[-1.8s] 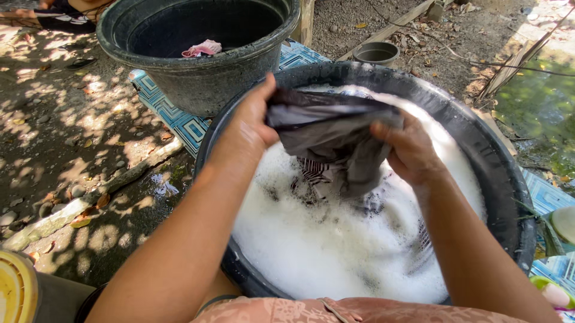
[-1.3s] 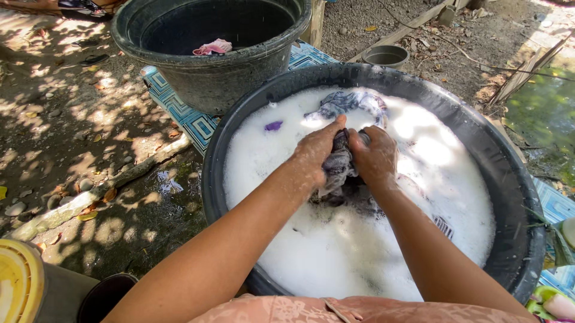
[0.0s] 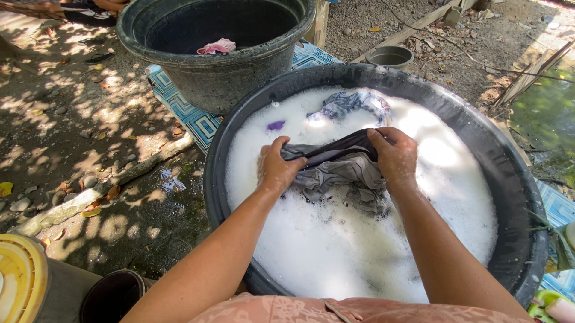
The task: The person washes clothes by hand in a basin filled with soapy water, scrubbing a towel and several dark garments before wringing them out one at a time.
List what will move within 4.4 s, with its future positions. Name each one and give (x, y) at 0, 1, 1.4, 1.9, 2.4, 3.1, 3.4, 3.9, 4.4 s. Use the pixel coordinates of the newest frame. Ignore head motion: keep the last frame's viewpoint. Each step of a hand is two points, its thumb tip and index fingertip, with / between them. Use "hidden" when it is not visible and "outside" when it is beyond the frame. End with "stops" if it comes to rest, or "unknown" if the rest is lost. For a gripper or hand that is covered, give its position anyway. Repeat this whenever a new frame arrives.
gray and black garment: (337, 169) (321, 166) (312, 139) (375, 116) (338, 157) (351, 173) (323, 185) (325, 151) (325, 165)
left hand: (303, 159)/(289, 141) (294, 107)/(313, 109) (271, 78)/(304, 92) (282, 86)/(292, 97) (352, 120)/(352, 117) (366, 130)/(370, 134) (335, 114)/(343, 120) (298, 101)/(303, 89) (322, 119)/(324, 117)
right hand: (370, 131)/(369, 132) (313, 135)/(305, 124) (328, 166)/(331, 146) (436, 51)/(433, 64) (350, 114)/(333, 121) (331, 109)/(340, 114) (318, 126)/(315, 134) (406, 82)/(411, 71) (326, 125)/(331, 128)

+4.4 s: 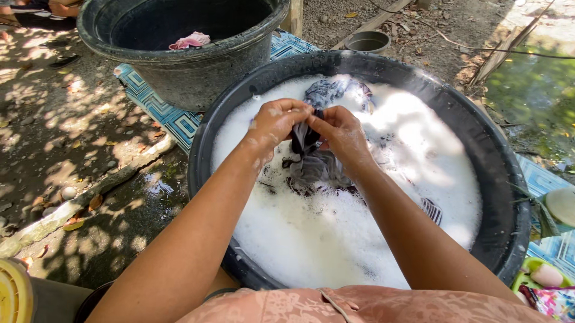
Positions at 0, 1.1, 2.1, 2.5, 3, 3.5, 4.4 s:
gray and black garment: (313, 157) (323, 141) (325, 137) (351, 119) (362, 98) (343, 110) (348, 125)
left hand: (307, 110)/(309, 109) (255, 104)/(245, 95) (311, 75)/(324, 83) (334, 97)/(326, 84) (322, 84)/(333, 80) (322, 60)/(341, 53) (300, 112)/(311, 116)
right hand: (312, 116)/(316, 119) (399, 94)/(401, 88) (326, 132)/(321, 126) (382, 88)/(381, 95) (366, 62)/(364, 84) (344, 118)/(351, 97) (380, 66)/(338, 68)

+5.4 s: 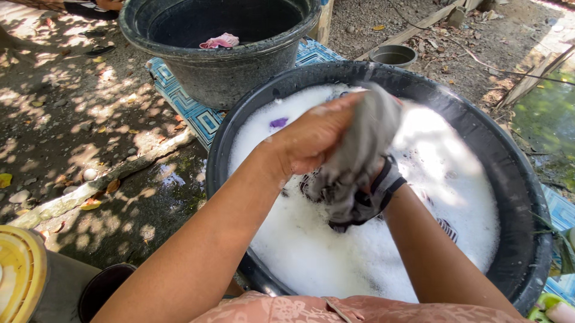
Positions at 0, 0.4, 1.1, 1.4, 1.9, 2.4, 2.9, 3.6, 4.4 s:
gray and black garment: (361, 161) (369, 165) (296, 106) (295, 152) (293, 171) (293, 171) (300, 173) stops
dark striped garment: (313, 188) (313, 188) (313, 188) (313, 188) (313, 188) (313, 188) (377, 163) (380, 148) (380, 148)
left hand: (369, 106)/(384, 109) (304, 127)/(312, 120) (305, 33)/(321, 37) (305, 114)/(321, 119) (283, 153)/(308, 148) (271, 165)/(315, 157) (304, 143)/(311, 149) (306, 148)/(311, 155) (308, 148)/(313, 156)
right hand: (339, 140)/(331, 127) (350, 129)/(352, 108) (373, 145)/(363, 143) (408, 156)/(411, 153) (377, 153)/(380, 150) (371, 184)/(385, 177) (389, 156)/(400, 141) (321, 258)/(325, 264) (313, 252)/(315, 256)

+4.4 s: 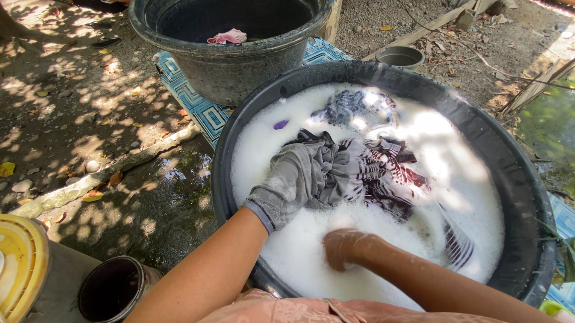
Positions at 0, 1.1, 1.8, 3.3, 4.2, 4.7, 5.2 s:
gray and black garment: (301, 175) (315, 190) (318, 190) (300, 179) (304, 186) (287, 190) (303, 192)
white soap bar: hidden hidden hidden hidden (362, 145) (309, 161) (341, 148)
left hand: (313, 148)/(317, 157) (317, 148)/(328, 160) (318, 137)/(332, 149) (306, 134)/(317, 144) (304, 143)/(321, 153) (302, 159)/(319, 165) (307, 136)/(326, 142)
right hand: (315, 253)/(317, 258) (415, 209)/(419, 210) (392, 167)/(391, 166) (349, 161)/(350, 165) (353, 152)/(366, 142) (289, 164)/(300, 133) (334, 145)/(330, 138)

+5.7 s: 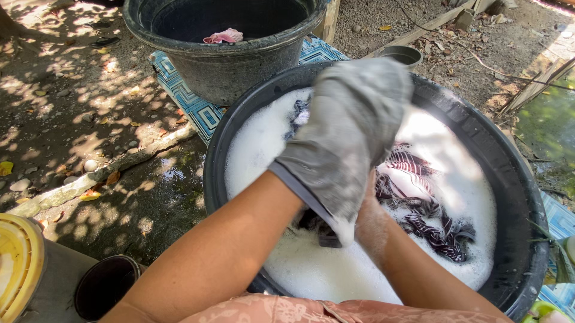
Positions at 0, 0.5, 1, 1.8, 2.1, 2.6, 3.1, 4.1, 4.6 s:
gray and black garment: (346, 139) (298, 190) (314, 186) (311, 185) (296, 182) (301, 183) (302, 181) (327, 161) (350, 141)
white soap bar: (329, 146) (315, 144) (353, 151) hidden hidden hidden hidden hidden hidden
left hand: (307, 27)/(340, 32) (303, 148)/(320, 137) (323, 144)/(348, 149) (323, 147)/(346, 149) (295, 161)/(305, 146) (317, 151)/(334, 152) (316, 150)/(332, 153) (362, 119)/(363, 132) (354, 76)/(365, 94)
right hand: (361, 142)/(331, 133) (295, 153)/(314, 140) (342, 146)/(346, 141) (340, 150)/(346, 136) (301, 166)/(298, 147) (318, 156)/(316, 142) (320, 155)/(317, 142) (374, 117)/(361, 118) (400, 131)/(371, 135)

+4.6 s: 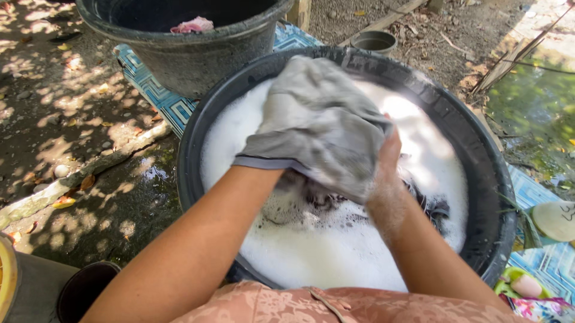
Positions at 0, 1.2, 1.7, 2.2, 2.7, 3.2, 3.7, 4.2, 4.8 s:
gray and black garment: (319, 130) (324, 141) (283, 149) (300, 152) (339, 105) (300, 145) (302, 129) (320, 125) (334, 156)
left hand: (316, 63)/(328, 81) (353, 84)/(359, 99) (295, 94)/(310, 102) (303, 109)/(318, 106) (327, 49)/(346, 54) (308, 110)/(331, 111) (315, 91)/(313, 107) (324, 125)/(336, 110) (283, 132)/(307, 134)
right hand: (367, 116)/(340, 123) (323, 126)/(310, 125) (287, 133)/(296, 105) (331, 97)/(315, 104) (328, 147)/(296, 151) (314, 122)/(322, 106) (371, 133)/(375, 134) (383, 88)/(383, 98) (394, 71)/(393, 76)

